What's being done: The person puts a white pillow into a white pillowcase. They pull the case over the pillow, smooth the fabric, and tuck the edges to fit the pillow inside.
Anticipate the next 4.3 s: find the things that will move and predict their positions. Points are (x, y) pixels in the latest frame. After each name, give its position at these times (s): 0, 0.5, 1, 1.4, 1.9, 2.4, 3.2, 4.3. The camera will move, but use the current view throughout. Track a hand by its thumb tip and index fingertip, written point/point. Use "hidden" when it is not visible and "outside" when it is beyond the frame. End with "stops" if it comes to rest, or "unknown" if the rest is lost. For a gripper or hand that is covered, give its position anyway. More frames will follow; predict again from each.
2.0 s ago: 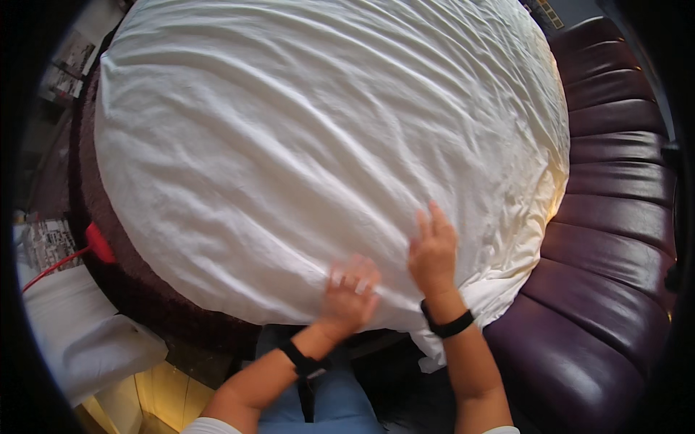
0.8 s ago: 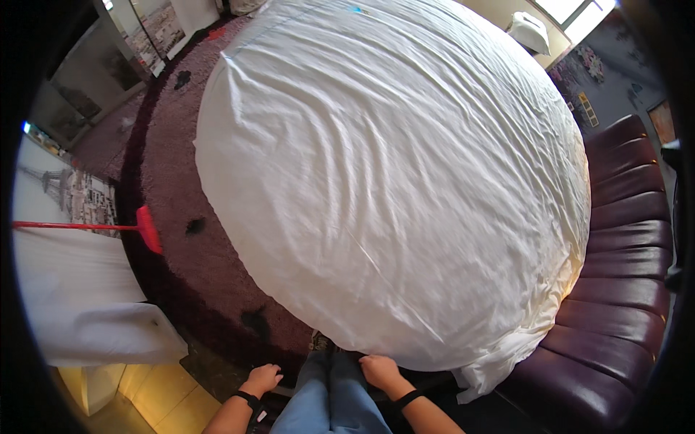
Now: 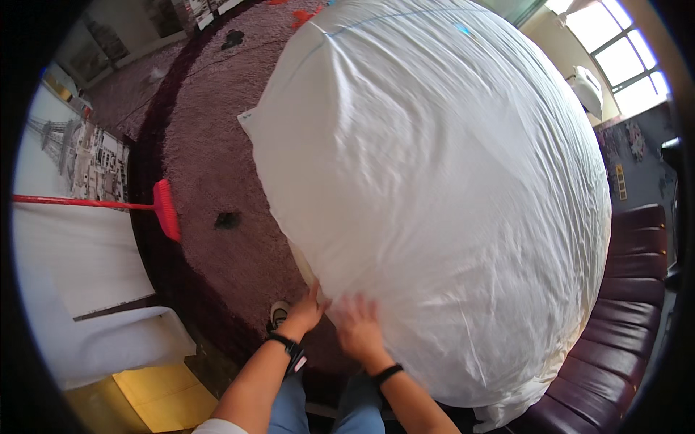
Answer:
white duvet with blue stripe: (429, 201) (393, 142) (376, 107) (374, 106) (355, 101) (351, 82) (354, 66) (347, 64)
left hand: (330, 303)/(321, 285) (256, 262)/(255, 259) (281, 161)/(290, 150) (269, 175)/(279, 167) (272, 160)/(277, 156) (260, 139)/(269, 134) (274, 109)/(271, 104) (309, 81)/(311, 79)
right hand: (345, 323)/(339, 308) (312, 255)/(309, 246) (318, 179)/(319, 168) (302, 197)/(301, 192) (295, 149)/(299, 145) (292, 124)/(298, 116) (267, 122)/(270, 112) (299, 90)/(322, 69)

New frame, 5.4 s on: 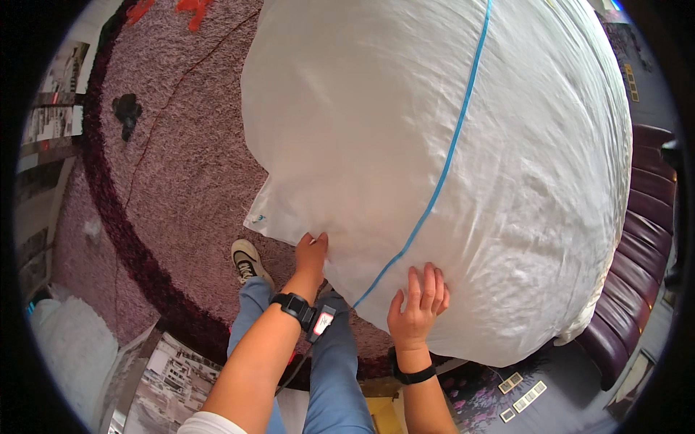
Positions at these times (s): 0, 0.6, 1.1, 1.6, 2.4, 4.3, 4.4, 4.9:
white duvet with blue stripe: (440, 168) (451, 151) (464, 134) (466, 93) (464, 33) outside outside outside
left hand: (325, 232)/(326, 236) (375, 308)/(393, 285) (305, 261)/(287, 251) (276, 244)/(271, 235) (377, 50)/(394, 30) outside outside outside
right hand: (407, 291)/(413, 271) (383, 300)/(419, 279) (371, 295)/(389, 273) (388, 225)/(389, 182) (422, 84)/(452, 73) outside outside outside

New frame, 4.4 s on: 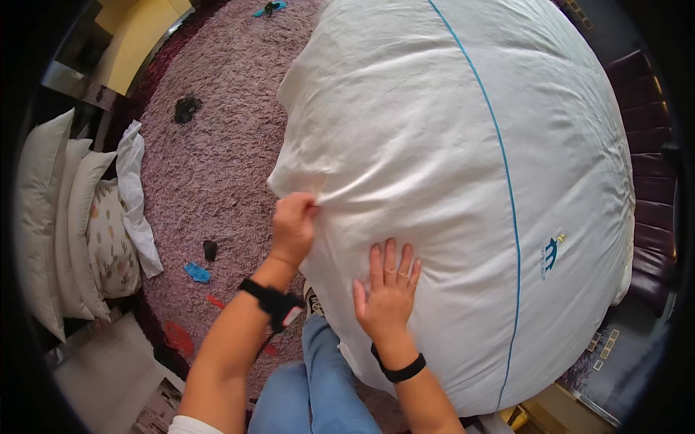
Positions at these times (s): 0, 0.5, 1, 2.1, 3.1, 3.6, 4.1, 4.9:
white duvet with blue stripe: (462, 195) (466, 150) (472, 102) (456, 127) (425, 69) (424, 45) (416, 27) (450, 7)
left hand: (313, 206)/(309, 200) (322, 128)/(314, 113) (277, 87)/(272, 89) (297, 146)/(297, 129) (309, 118)/(310, 96) (321, 64)/(321, 67) (340, 68)/(349, 50) (358, 2)/outside
right hand: (356, 282)/(373, 246) (421, 198)/(449, 168) (269, 179)/(276, 156) (317, 231)/(338, 203) (368, 143)/(384, 113) (311, 50)/(319, 37) (351, 59)/(368, 39) (384, 13)/(410, 5)

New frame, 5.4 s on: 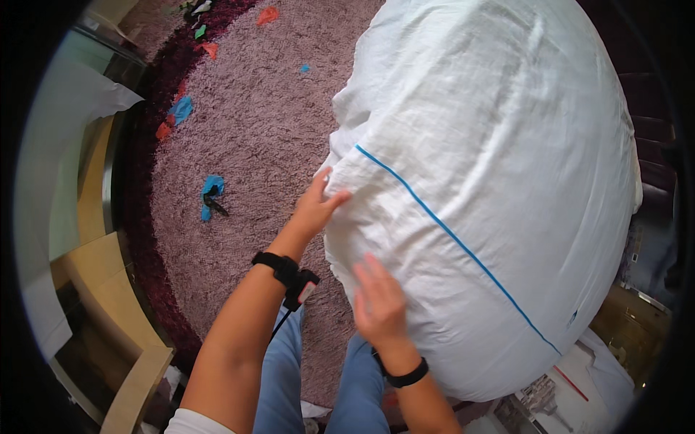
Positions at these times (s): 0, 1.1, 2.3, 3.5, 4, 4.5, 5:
white duvet with blue stripe: (483, 195) (442, 161) (474, 138) (425, 11) (485, 56) (490, 26) (508, 25)
left hand: (344, 192)/(329, 171) (350, 201)/(343, 196) (314, 180)/(317, 193) (245, 153)/(246, 145) (361, 74)/(363, 73) (384, 27)/(384, 30) (377, 17)/(375, 26)
right hand: (359, 289)/(359, 265) (384, 227)/(385, 227) (335, 169)/(335, 143) (256, 92)/(258, 87) (439, 82)/(474, 71) (409, 58)/(415, 52) (428, 33)/(444, 24)

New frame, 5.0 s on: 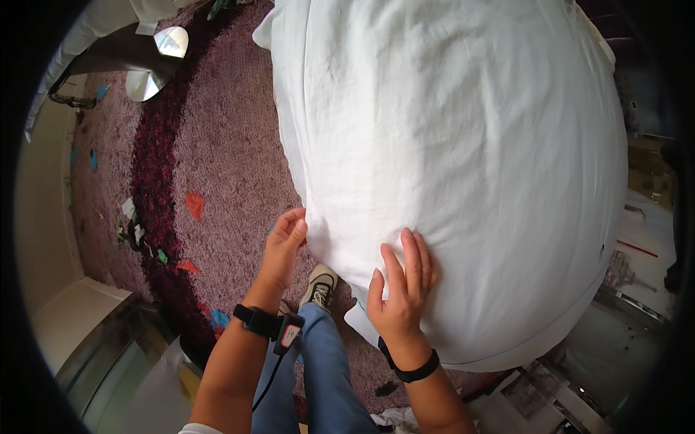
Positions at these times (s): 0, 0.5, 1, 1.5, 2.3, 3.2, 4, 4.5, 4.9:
white duvet with blue stripe: (456, 174) (437, 93) (408, 16) outside outside outside outside outside outside
left hand: (304, 220)/(305, 210) (286, 158)/(282, 166) (272, 113)/(277, 115) (307, 2)/(299, 2) outside outside outside outside outside
right hand: (380, 271)/(386, 245) (352, 183)/(376, 141) (290, 108)/(308, 72) (302, 73)/(313, 53) (301, 44)/(304, 33) outside outside outside outside

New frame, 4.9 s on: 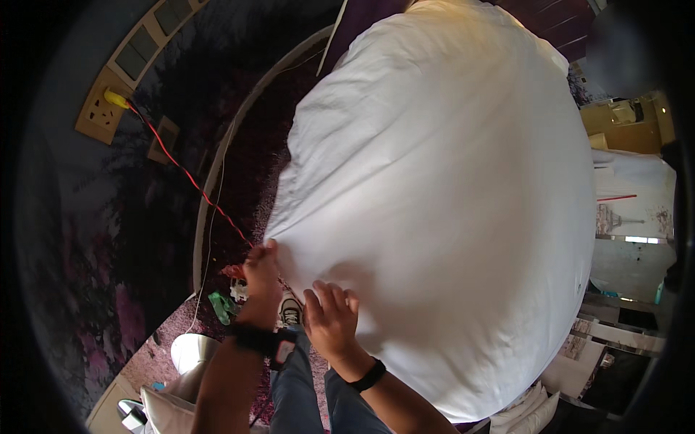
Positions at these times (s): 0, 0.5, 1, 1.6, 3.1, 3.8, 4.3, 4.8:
white duvet with blue stripe: (440, 212) (449, 197) (465, 188) (428, 146) (421, 97) (397, 74) (409, 80) (449, 83)
left hand: (270, 240)/(272, 248) (289, 218)/(296, 222) (284, 204)/(282, 208) (296, 165)/(300, 173) (305, 114)/(300, 112) (293, 94)/(292, 88) (270, 76)/(266, 78) (361, 47)/(364, 39)
right hand: (312, 301)/(309, 291) (362, 274)/(391, 244) (359, 275)/(378, 240) (342, 185)/(349, 155) (395, 71)/(392, 64) (389, 62)/(384, 51) (351, 37)/(352, 32) (363, 100)/(389, 86)

